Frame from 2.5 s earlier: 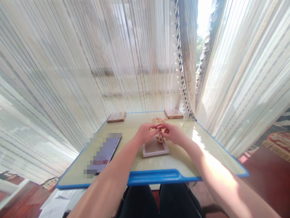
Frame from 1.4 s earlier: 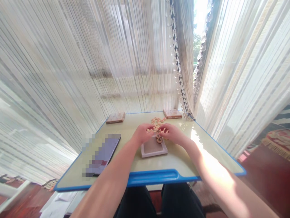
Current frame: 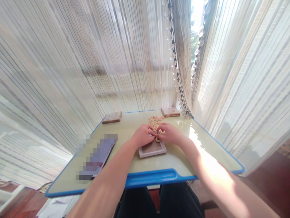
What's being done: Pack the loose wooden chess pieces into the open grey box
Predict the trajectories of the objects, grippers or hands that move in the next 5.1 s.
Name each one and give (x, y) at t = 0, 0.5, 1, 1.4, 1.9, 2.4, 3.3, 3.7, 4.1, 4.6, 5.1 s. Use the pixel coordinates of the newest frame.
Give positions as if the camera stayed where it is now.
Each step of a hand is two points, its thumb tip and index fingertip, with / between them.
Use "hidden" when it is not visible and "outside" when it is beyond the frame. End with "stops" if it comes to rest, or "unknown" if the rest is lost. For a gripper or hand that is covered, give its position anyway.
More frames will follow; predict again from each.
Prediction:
left hand: (155, 137)/(156, 138) (153, 138)/(157, 139) (150, 133)/(153, 135) (150, 134)/(153, 135) (150, 133)/(154, 136) (148, 132)/(152, 133) (149, 129)/(151, 127) (149, 132)/(152, 133) (149, 133)/(154, 134) (149, 133)/(154, 133) (147, 132)/(150, 132)
right hand: (158, 135)/(157, 134) (157, 135)/(157, 134) (159, 140)/(157, 135) (160, 142)/(157, 138) (160, 141)/(157, 136) (160, 141)/(158, 137) (160, 141)/(158, 134) (161, 141)/(158, 134) (161, 140)/(159, 135) (160, 140)/(159, 136) (170, 126)/(168, 126)

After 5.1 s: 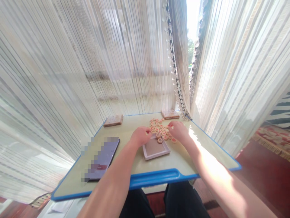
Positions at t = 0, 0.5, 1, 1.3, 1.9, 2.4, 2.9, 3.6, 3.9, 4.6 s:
left hand: (149, 134)/(151, 133) (148, 136)/(152, 137) (148, 135)/(152, 135) (145, 129)/(148, 130) (144, 131)/(147, 129) (149, 135)/(150, 136) (150, 134)/(150, 136) stops
right hand: (170, 127)/(169, 127) (171, 130)/(167, 129) (171, 130)/(167, 130) (161, 131)/(158, 131) (165, 130)/(162, 131) (164, 130)/(162, 130) (164, 130)/(163, 130) (166, 129)/(162, 128) (166, 130)/(163, 128) (160, 139)/(157, 138)

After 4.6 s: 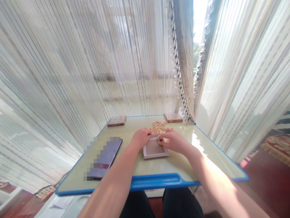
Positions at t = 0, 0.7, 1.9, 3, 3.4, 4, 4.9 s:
left hand: (150, 135)/(151, 138) (150, 135)/(151, 137) (153, 134)/(153, 136) (156, 140)/(159, 142) (157, 141)/(160, 143) (155, 140)/(158, 141) (148, 135)/(154, 133)
right hand: (162, 142)/(159, 141) (163, 143)/(161, 144) (162, 143)/(161, 142) (165, 145)/(163, 141) (164, 144)/(164, 142) (171, 132)/(168, 130) (168, 131)/(168, 132)

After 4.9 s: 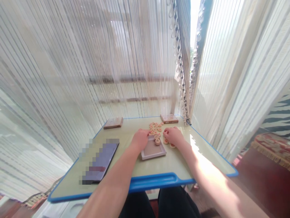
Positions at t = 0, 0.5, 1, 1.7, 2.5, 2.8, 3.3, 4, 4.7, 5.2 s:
round wooden chess piece: hidden (164, 135) (159, 134) (151, 151) (154, 150) (154, 150) (157, 147) (161, 150) stops
left hand: (145, 137)/(151, 135) (144, 136)/(147, 128) (143, 137)/(148, 136) (146, 137)/(150, 139) (145, 138)/(150, 138) (145, 138)/(150, 138) (145, 138)/(150, 138) (147, 139)/(150, 136) (154, 143)/(151, 144) (153, 142)/(150, 143)
right hand: (165, 132)/(164, 134) (165, 134)/(164, 133) (158, 135)/(158, 134) (152, 153)/(150, 149) (154, 152)/(151, 152) (155, 151)/(153, 153) (159, 150)/(156, 151) (162, 139)/(158, 140) (164, 138)/(160, 138) (164, 137)/(160, 138)

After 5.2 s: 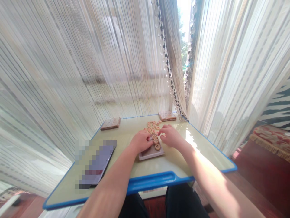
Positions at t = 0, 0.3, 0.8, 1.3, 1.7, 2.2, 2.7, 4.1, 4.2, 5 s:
left hand: (152, 141)/(148, 142) (144, 132)/(143, 133) (144, 135)/(146, 137) (137, 135)/(140, 133) (142, 134)/(146, 136) (137, 135)/(138, 132) (138, 136)/(144, 135) (146, 134)/(147, 138) (148, 134)/(147, 136) (145, 138)/(146, 139)
right hand: (162, 135)/(158, 137) (166, 130)/(160, 127) (163, 134)/(157, 134) (160, 134)/(153, 134) (160, 135)/(156, 135) (161, 135)/(159, 135) (160, 135)/(159, 135) (160, 135)/(160, 134) stops

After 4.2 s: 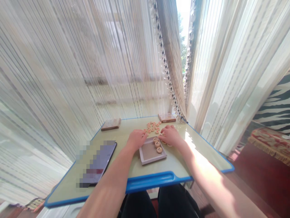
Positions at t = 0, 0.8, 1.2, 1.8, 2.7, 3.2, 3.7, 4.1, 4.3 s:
right hand: (160, 136)/(161, 134) (161, 136)/(161, 136) (155, 142)/(155, 140) (156, 146)/(155, 143) (156, 147)/(154, 147) (159, 146)/(156, 145) stops

